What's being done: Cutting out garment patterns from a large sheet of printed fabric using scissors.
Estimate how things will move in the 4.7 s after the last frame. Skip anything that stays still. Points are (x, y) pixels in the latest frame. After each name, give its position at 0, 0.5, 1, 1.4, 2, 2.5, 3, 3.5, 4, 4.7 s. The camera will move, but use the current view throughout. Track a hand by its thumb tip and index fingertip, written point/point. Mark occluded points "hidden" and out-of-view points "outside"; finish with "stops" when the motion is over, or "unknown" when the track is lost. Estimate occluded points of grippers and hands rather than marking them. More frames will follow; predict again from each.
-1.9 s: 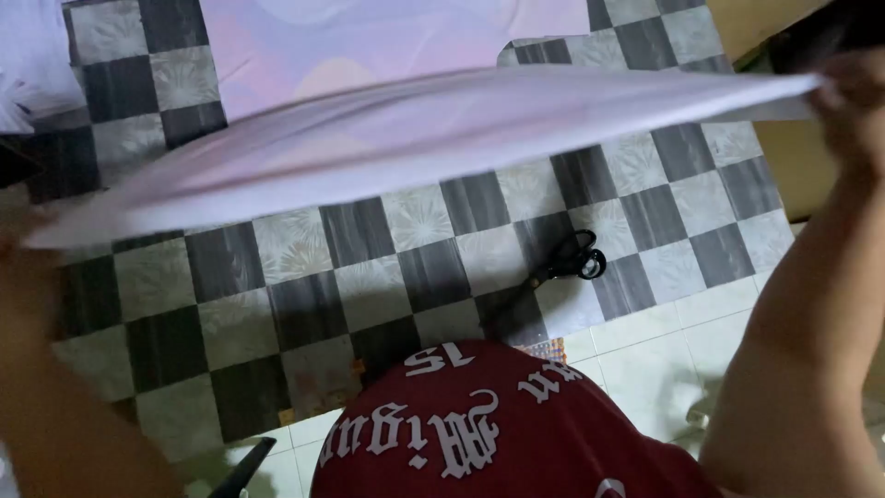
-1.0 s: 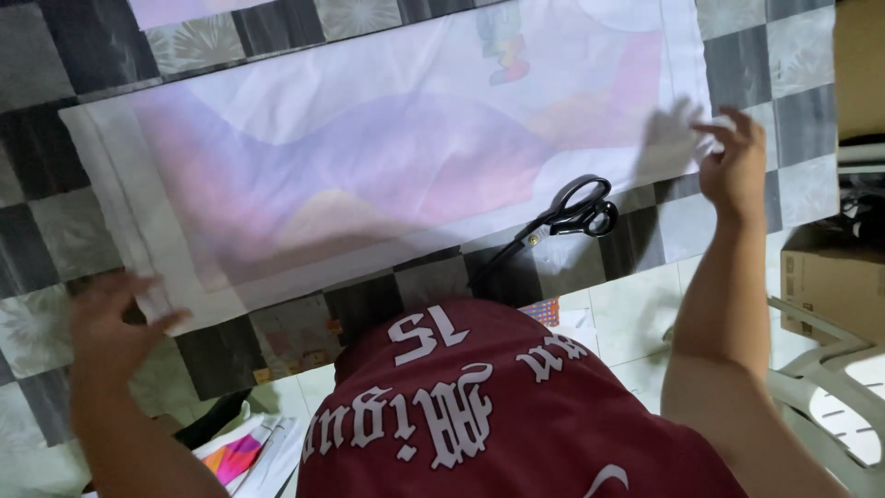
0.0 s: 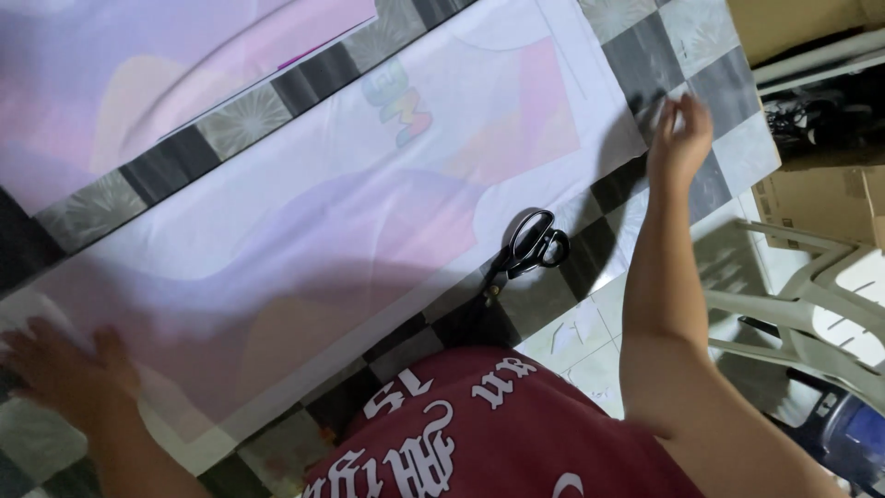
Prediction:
folded pastel printed fabric: (318, 228) (325, 224) (339, 248) (339, 248) (328, 261) (344, 274) (346, 270) (346, 269) (334, 254) (334, 254)
black tailor scissors: (501, 277) (501, 277) (508, 273) (532, 291) (373, 468) outside outside outside outside outside
left hand: (103, 334)/(29, 323) (87, 342)/(11, 336) (167, 417)/(108, 416) (156, 462)/(101, 455) (164, 476)/(155, 482) (167, 489)/outside (146, 486)/(139, 492) (134, 497)/outside outside/(128, 494) outside/(134, 485)
right hand: (673, 102)/(680, 96) (596, 193)/(596, 197) (560, 269)/(534, 250) (596, 295)/(578, 276) outside/(405, 478) outside outside outside outside outside

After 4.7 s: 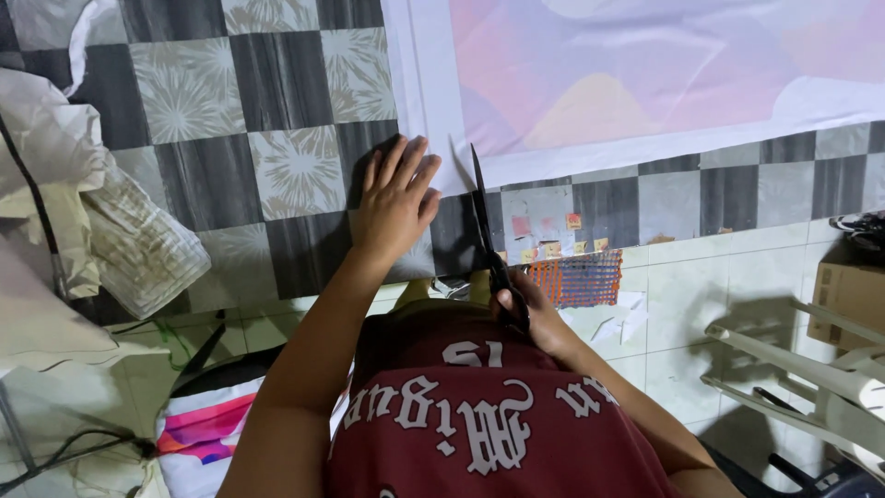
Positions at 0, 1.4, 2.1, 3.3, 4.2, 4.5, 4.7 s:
black tailor scissors: (489, 249) (480, 218) (475, 193) (468, 158) stops
right hand: (495, 295)/(491, 281) (478, 256)/(477, 262) (477, 228)/(473, 236) (459, 188)/(469, 214) (459, 177)/(462, 200) (459, 180)/(464, 200) (460, 186)/(469, 201)

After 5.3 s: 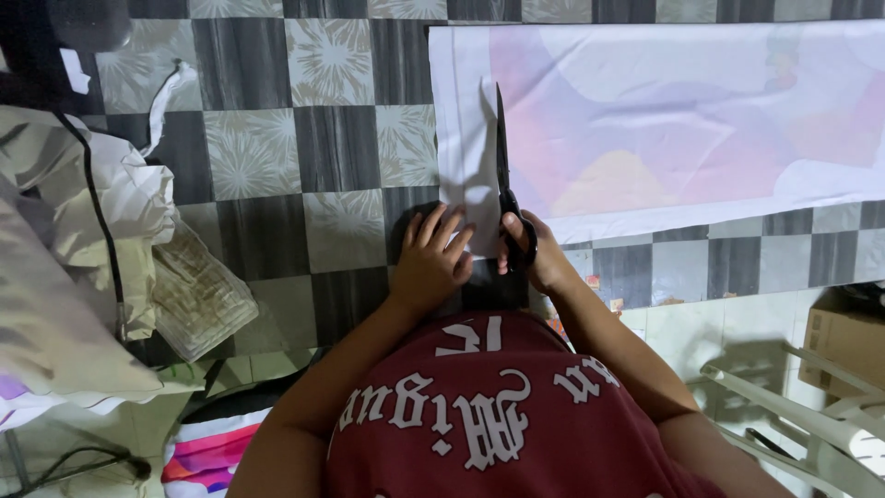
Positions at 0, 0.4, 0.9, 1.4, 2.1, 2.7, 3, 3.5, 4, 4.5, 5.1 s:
black tailor scissors: (505, 183) (505, 178) (505, 176) (502, 143) (501, 127) (500, 125) (516, 233) (737, 338) (826, 472) (852, 302) (876, 243)
white fabric offcut strip: hidden hidden hidden (465, 138) (465, 138) (460, 143) (468, 200) (652, 330) hidden hidden hidden
left hand: (470, 255)/(473, 227) (469, 257)/(473, 226) (468, 255)/(472, 226) (467, 257)/(473, 225) (468, 257)/(473, 224) (465, 255)/(467, 233) (488, 285)/(495, 274) (608, 289)/(634, 268) (706, 257)/(727, 235) (684, 192)/(684, 163) (528, 224)/(506, 212)
right hand: (503, 212)/(500, 233) (503, 209)/(500, 228) (502, 204)/(502, 223) (501, 168)/(497, 195) (500, 151)/(499, 179) (493, 165)/(502, 169) (506, 294)/(516, 264) (694, 361)/(713, 350) (815, 451)/(829, 465) (854, 328)/(826, 333) (880, 271)/(869, 286)

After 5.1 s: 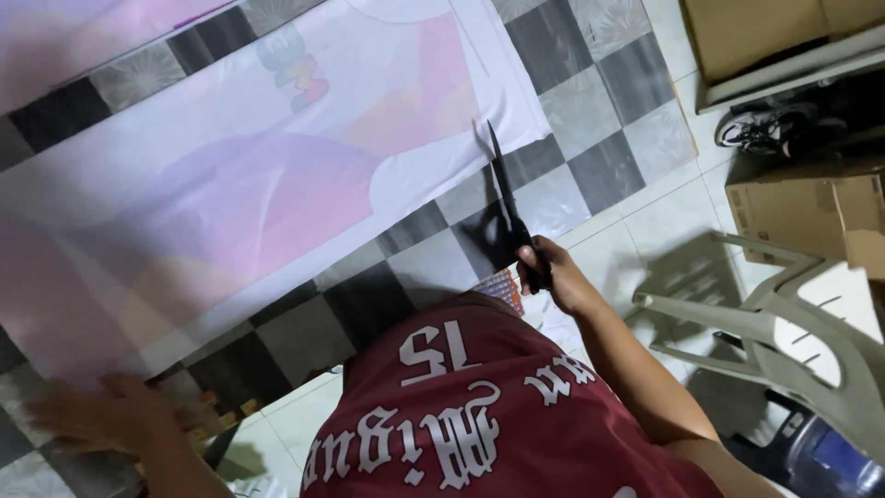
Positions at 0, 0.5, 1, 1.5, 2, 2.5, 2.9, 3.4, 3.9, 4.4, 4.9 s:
black tailor scissors: (512, 214) (512, 219) (511, 215) (509, 198) (503, 186) (498, 170) (495, 155) (492, 145) (487, 126) (487, 127) (476, 96)
left hand: (99, 379)/(46, 389) (105, 373)/(47, 384) (107, 373)/(62, 376) (104, 374)/(60, 376) (107, 375)/(63, 374) (109, 377)/(58, 372) (110, 370)/(60, 367) stops
right hand: (521, 247)/(530, 262) (524, 256)/(525, 266) (514, 252)/(524, 261) (519, 237)/(525, 249) (509, 227)/(522, 238) (506, 208)/(510, 220) (495, 193)/(512, 205) (494, 180)/(508, 194) (487, 163)/(500, 177) (486, 166)/(500, 178) (477, 131)/(494, 153)

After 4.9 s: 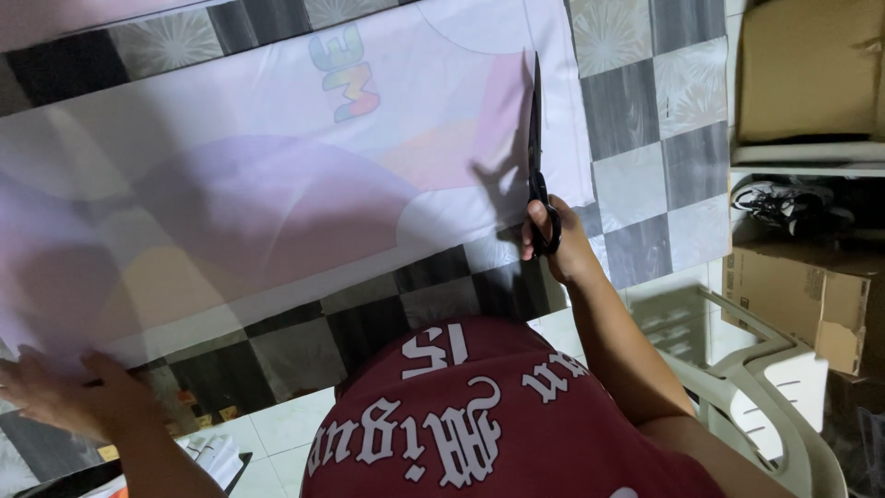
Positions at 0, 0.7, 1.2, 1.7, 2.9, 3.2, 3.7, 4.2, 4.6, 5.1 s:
black tailor scissors: (536, 163) (536, 136) (535, 129) (536, 86) (573, 45) (575, 105) (617, 309) (589, 458) (623, 370) (609, 252)
narrow white fabric offcut strip: hidden hidden hidden hidden (552, 96) (551, 126) (601, 293) hidden hidden hidden
left hand: (87, 357)/(21, 351) (83, 354)/(16, 348) (77, 350)/(14, 346) (86, 354)/(15, 345) (83, 362)/outside (76, 361)/(7, 365) (84, 359)/(22, 357) (70, 386)/(19, 373) (82, 380)/(39, 364) (130, 368)/(77, 359)
right hand: (529, 203)/(537, 222) (534, 172)/(535, 195) (527, 165)/(537, 186) (533, 122)/(532, 153) (566, 133)/(583, 114) (566, 186)/(586, 158) (593, 339)/(612, 333) (573, 444)/(582, 451) (587, 377)/(602, 377) (609, 290)/(618, 283)

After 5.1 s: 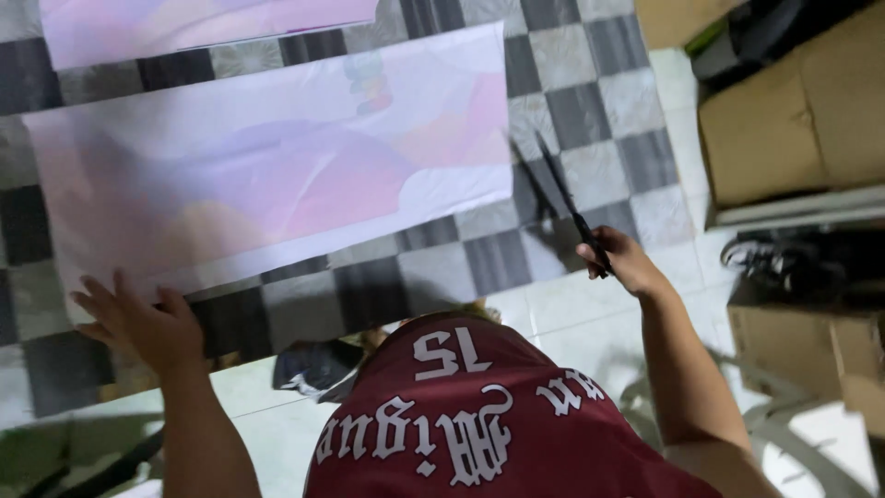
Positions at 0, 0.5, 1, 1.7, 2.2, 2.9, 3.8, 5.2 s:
black tailor scissors: (577, 217) (573, 97) (560, 70) (560, 68) (558, 66) (557, 62) (537, 70) (514, 80)
left hand: (156, 290)/(118, 269) (476, 241)/(454, 209) (483, 234)/(465, 201) stops
right hand: (580, 250)/(589, 248) (607, 117)/(612, 118) (601, 78)/(599, 77) (596, 74)/(595, 71) (606, 50)/(595, 63) (599, 70)/(605, 55) (579, 81)/(572, 76) (549, 97)/(558, 93)

